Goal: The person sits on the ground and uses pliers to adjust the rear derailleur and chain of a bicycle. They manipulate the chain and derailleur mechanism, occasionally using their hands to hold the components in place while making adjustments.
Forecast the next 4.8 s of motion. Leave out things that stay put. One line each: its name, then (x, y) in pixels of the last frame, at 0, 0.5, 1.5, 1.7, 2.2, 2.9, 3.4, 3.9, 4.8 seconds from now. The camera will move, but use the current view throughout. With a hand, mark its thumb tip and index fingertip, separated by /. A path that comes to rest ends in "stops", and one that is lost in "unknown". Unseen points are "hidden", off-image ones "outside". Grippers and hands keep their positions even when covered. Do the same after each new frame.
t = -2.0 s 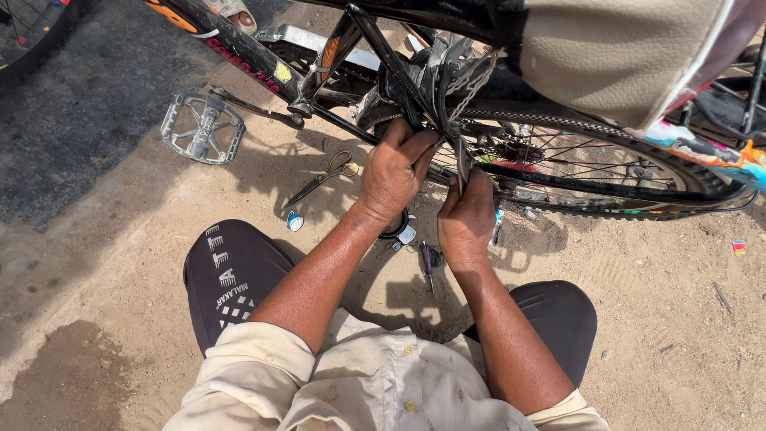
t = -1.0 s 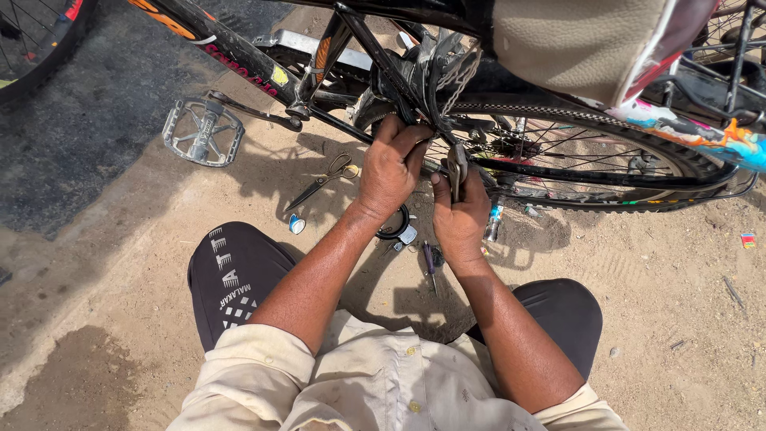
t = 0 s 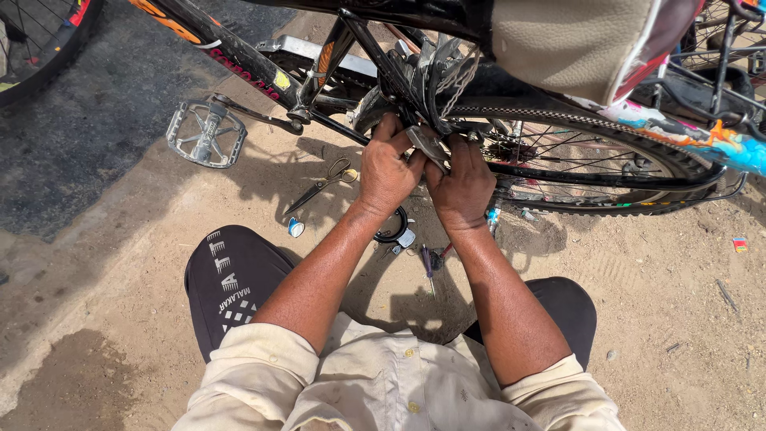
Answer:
metal pliers: (429, 148) (461, 155) (458, 154) (459, 151) (466, 143) (494, 166) (451, 137) (472, 136) (462, 139)
worn dark ring lock: (393, 96) (394, 95) (399, 92) (398, 88) (399, 93) (399, 93) (394, 84) (392, 92) (357, 85)
left hand: (426, 147)/(430, 129) (428, 147)/(429, 134) (425, 144)/(426, 132) (426, 142)/(429, 130) (377, 186)/(369, 182) (395, 140)/(364, 112) (405, 116)/(378, 64) (405, 117)/(378, 66) (354, 110)/(338, 80)
right hand: (436, 150)/(454, 131) (449, 157)/(456, 140) (448, 161)/(448, 151) (447, 160)/(450, 150) (459, 156)/(457, 145) (480, 161)/(485, 150) (430, 139)/(458, 147) (431, 142)/(453, 143) (442, 140)/(456, 154)

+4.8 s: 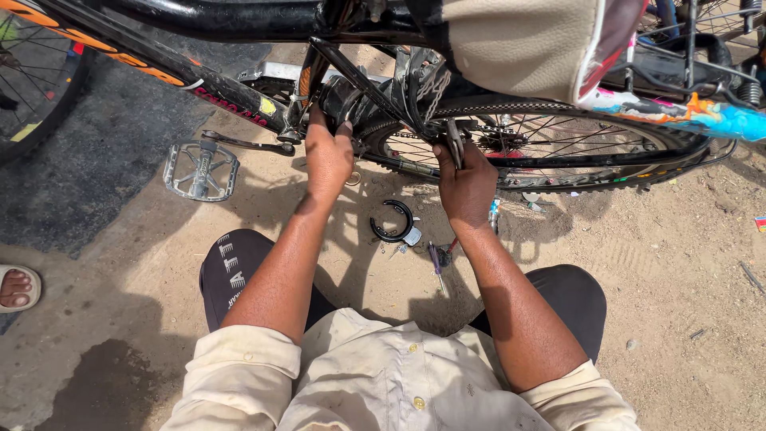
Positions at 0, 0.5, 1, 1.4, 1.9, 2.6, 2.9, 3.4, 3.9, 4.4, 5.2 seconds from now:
metal pliers: (455, 144) (450, 151) (446, 155) (420, 186) (387, 152) (374, 153) (354, 164) (412, 182) (428, 172) (426, 166) (430, 164)
worn dark ring lock: (347, 102) (346, 101) (355, 97) (335, 116) (336, 131) (350, 129) (350, 125) (357, 119) (360, 122) (360, 123) (363, 115)
small perforated metal clamp: hidden hidden hidden hidden hidden hidden hidden (340, 163) (335, 168) (331, 169) (331, 150)
left hand: (348, 124)/(330, 97) (356, 107)/(337, 93) (368, 111)/(351, 96) (336, 131)/(328, 126) (357, 164)/(358, 157) (360, 166)/(353, 163) (334, 132)/(340, 142) (314, 114)/(350, 128) (305, 118)/(345, 138) (316, 129)/(344, 145) (316, 109)/(333, 126)
right hand: (435, 147)/(450, 159) (436, 151)/(450, 163) (437, 155)/(449, 161) (419, 180)/(422, 153) (383, 152)/(391, 150) (374, 167)/(376, 145) (375, 172)/(364, 150) (414, 168)/(415, 148) (432, 161)/(437, 145) (437, 161)/(438, 147) (440, 163)/(439, 149)

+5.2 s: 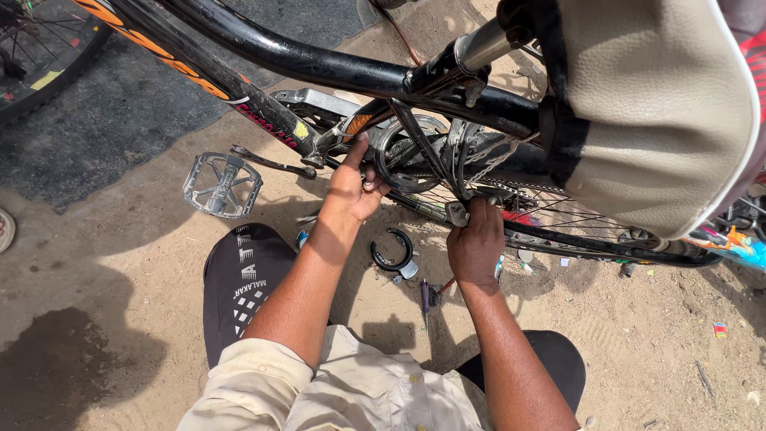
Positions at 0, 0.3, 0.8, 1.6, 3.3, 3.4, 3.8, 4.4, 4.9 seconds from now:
metal pliers: (457, 214) (454, 214) (452, 214) (456, 213) (482, 230) (480, 229) (473, 227) (440, 271) (423, 296)
small perforated metal clamp: (365, 177) hidden hidden hidden hidden hidden (228, 221) (413, 265) (410, 256)
left hand: (361, 136)/(373, 155) (414, 172)/(396, 183) (406, 162)/(401, 166) (359, 145)/(371, 154) unknown
right hand: (467, 216)/(471, 203) (465, 217)/(468, 209) (464, 222)/(468, 207) (470, 221)/(473, 214) (497, 231)/(503, 224) (495, 237)/(498, 229) (483, 236)/(489, 220) (412, 275)/(411, 273) (413, 313)/(405, 306)

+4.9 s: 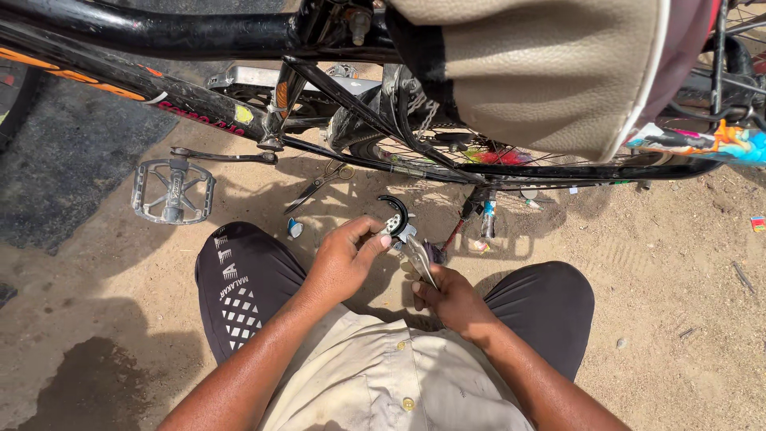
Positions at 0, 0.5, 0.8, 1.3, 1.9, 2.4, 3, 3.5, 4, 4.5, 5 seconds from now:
metal pliers: (420, 261) (406, 252) (403, 258) (412, 262) (405, 260) (410, 260) (413, 249) (405, 251) (417, 244) (496, 185) (479, 149)
small perforated metal clamp: (394, 224) (390, 228) (389, 233) (399, 245) (394, 244) (399, 243) (393, 238) (396, 244) (406, 236) (442, 163) (440, 161)
left hand: (388, 239)/(384, 236) (388, 248)/(381, 243) (387, 255)/(379, 249) (399, 261)/(389, 258) (391, 260)/(388, 260) (398, 258)/(394, 257) (390, 257)/(391, 251) (396, 258)/(395, 252) (410, 247)/(404, 251) (443, 170)/(429, 156) (438, 163)/(439, 155)
right hand: (412, 280)/(404, 274) (413, 273)/(408, 238) (408, 274)/(402, 241) (403, 266)/(410, 263) (394, 270)/(397, 259) (400, 265)/(400, 256) (405, 258)/(407, 237) (408, 262)/(414, 248) (421, 250)/(428, 249) (478, 192)/(476, 176) (446, 170)/(464, 142)

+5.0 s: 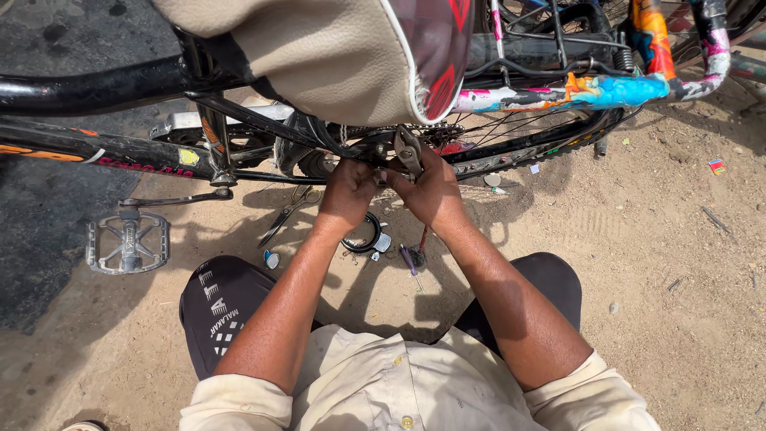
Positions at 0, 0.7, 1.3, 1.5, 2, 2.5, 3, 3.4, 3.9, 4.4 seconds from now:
metal pliers: (408, 153) (426, 167) (427, 199) (410, 188) (401, 184) (400, 184) (403, 189) (408, 185) (408, 186) (422, 178)
small perforated metal clamp: (381, 171) (386, 169) (384, 164) (385, 166) (385, 169) (385, 168) (385, 166) (385, 165) (391, 168) (396, 171)
right hand: (382, 179)/(394, 150) (403, 187)/(410, 192) (431, 224)/(434, 217) (421, 208)/(423, 178) (415, 201)/(414, 171) (414, 207)/(415, 177) (403, 197)/(414, 197) (413, 189)/(418, 187) (404, 200)/(413, 201) (456, 193)/(451, 149)

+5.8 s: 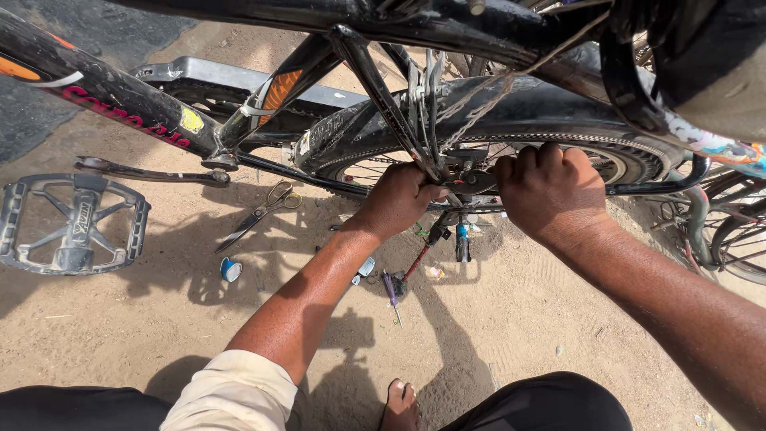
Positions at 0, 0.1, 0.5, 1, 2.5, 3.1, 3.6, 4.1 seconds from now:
metal pliers: (479, 182) (482, 179) (482, 182) (485, 180) (495, 173) (483, 176) (487, 175) (454, 216)
small perforated metal clamp: (445, 180) (446, 179) (449, 177) (452, 179) (463, 179) (459, 179) hidden hidden
left hand: (447, 189)/(446, 179) (447, 188)/(447, 180) (446, 188)/(447, 175) (448, 187)/(449, 177) (453, 185)/(455, 175) (451, 184)/(454, 174) (459, 197)/(456, 173) (435, 197)/(424, 173)
right hand: (515, 173)/(526, 176) (515, 173)/(527, 174) (507, 186)/(515, 178) (515, 173)/(521, 176) (488, 189)/(491, 189) (472, 185)/(480, 190) (466, 188)/(472, 185) (435, 227)/(437, 230)

